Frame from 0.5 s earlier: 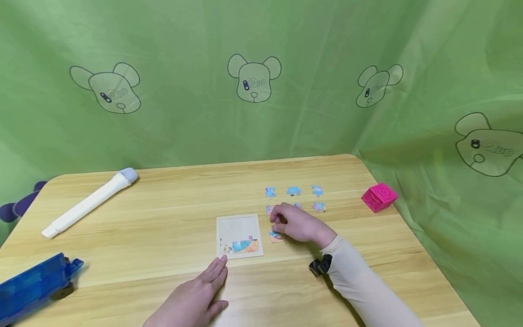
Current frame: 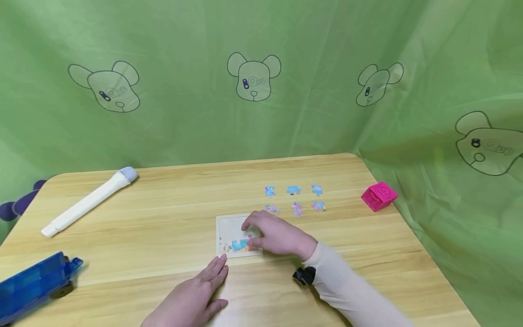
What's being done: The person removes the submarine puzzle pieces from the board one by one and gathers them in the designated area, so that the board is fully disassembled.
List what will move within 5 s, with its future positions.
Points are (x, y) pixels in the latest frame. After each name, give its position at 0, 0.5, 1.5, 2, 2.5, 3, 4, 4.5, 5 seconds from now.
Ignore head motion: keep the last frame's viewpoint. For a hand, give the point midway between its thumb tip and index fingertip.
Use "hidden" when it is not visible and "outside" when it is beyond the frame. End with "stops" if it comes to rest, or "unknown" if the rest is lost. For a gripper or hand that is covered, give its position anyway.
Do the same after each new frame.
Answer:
mostly blue puzzle piece: (239, 245) (239, 244) (238, 244) (238, 243) (274, 227) (302, 228) stops
right hand: (258, 235) (250, 243) (251, 243) (250, 238) (286, 222) (316, 222) (307, 221) (272, 232) (262, 243)

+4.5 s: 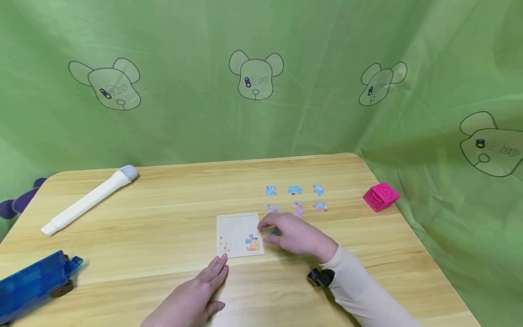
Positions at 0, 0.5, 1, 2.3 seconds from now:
mostly orange puzzle piece: (253, 243) (252, 243) (251, 243) (311, 225)
right hand: (274, 232) (263, 242) (262, 243) (318, 216)

